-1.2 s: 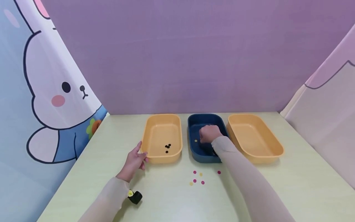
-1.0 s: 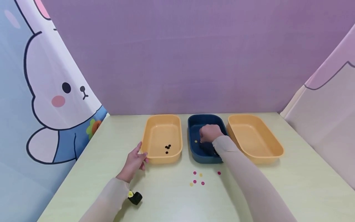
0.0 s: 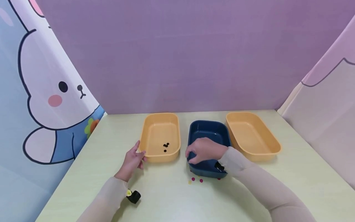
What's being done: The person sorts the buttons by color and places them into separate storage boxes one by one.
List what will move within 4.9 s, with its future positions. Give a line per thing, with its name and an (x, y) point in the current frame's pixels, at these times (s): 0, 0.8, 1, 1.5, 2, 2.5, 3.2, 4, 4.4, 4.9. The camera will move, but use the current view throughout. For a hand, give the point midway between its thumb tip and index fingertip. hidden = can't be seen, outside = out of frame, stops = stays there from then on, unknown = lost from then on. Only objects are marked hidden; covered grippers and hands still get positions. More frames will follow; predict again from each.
dark blue storage box: (209, 149) (210, 147) (211, 145) (210, 136) stops
yellow button: (200, 174) (200, 174) (200, 174) (200, 174) (200, 174) (200, 174) hidden hidden (201, 174) (203, 157)
right hand: (187, 158) (200, 199) (202, 192) (203, 176) (199, 175) (199, 176) (198, 177) (201, 177) (200, 174) (203, 156)

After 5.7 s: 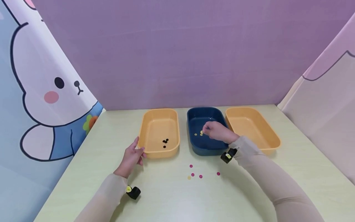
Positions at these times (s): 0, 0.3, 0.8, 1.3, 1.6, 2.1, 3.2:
yellow button: (202, 132) (202, 129) (203, 123) (202, 118) (201, 118) (200, 120) (201, 125)
right hand: (202, 132) (203, 129) (203, 123) (202, 118) (201, 118) (201, 120) (202, 124)

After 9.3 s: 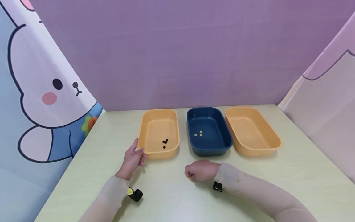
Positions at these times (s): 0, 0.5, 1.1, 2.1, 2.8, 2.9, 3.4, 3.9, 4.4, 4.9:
yellow button: (190, 179) (189, 179) (188, 175) (190, 167) (193, 157) (192, 157) (196, 153) (200, 147) (209, 138) (213, 126)
right hand: (190, 180) (190, 180) (188, 175) (189, 166) (193, 158) (193, 157) (196, 152) (201, 146) (209, 137) (215, 126)

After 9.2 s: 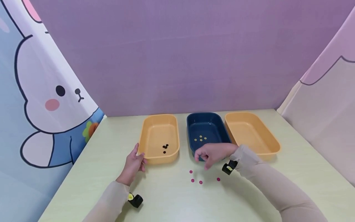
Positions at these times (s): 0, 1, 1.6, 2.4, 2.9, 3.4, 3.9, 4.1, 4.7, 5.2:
right hand: (200, 168) (200, 184) stops

